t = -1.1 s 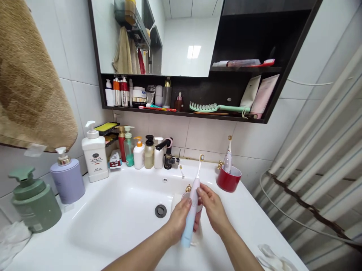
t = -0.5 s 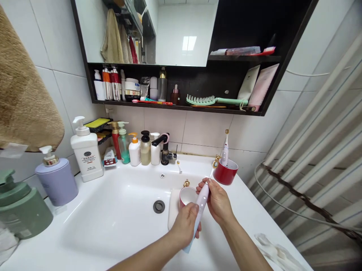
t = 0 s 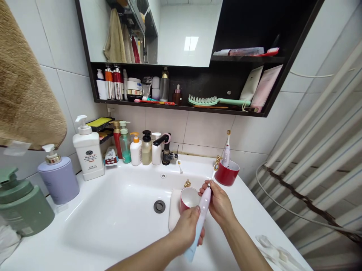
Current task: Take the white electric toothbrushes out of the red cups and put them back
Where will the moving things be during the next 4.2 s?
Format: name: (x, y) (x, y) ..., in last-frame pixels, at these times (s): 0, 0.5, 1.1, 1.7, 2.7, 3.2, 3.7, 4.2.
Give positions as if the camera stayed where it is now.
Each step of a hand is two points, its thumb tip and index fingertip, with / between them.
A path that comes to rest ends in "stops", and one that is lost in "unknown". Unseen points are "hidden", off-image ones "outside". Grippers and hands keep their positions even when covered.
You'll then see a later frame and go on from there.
white and blue electric toothbrush handle: (199, 222) (198, 220) (188, 210) (189, 207) (198, 222) (198, 223) (198, 222) (192, 212)
white toothbrush head: (213, 176) (214, 177) (194, 167) (182, 165) (184, 167) stops
white toothbrush head: (180, 167) (180, 167) (180, 167) (180, 167) (215, 174) (213, 173) (213, 172) (202, 164)
left hand: (197, 202)/(204, 219) (199, 203)/(202, 218) (183, 190)/(193, 205) (182, 189)/(192, 200) (199, 205)/(203, 219) (198, 204)/(202, 218) (197, 204)/(202, 218) (192, 195)/(200, 207)
right hand: (210, 180)/(207, 182) (210, 181)/(208, 183) (195, 172)/(195, 174) (184, 164)/(184, 166) (211, 176)/(212, 180) (208, 177)/(208, 183) (207, 177)/(206, 183) (199, 181)/(194, 186)

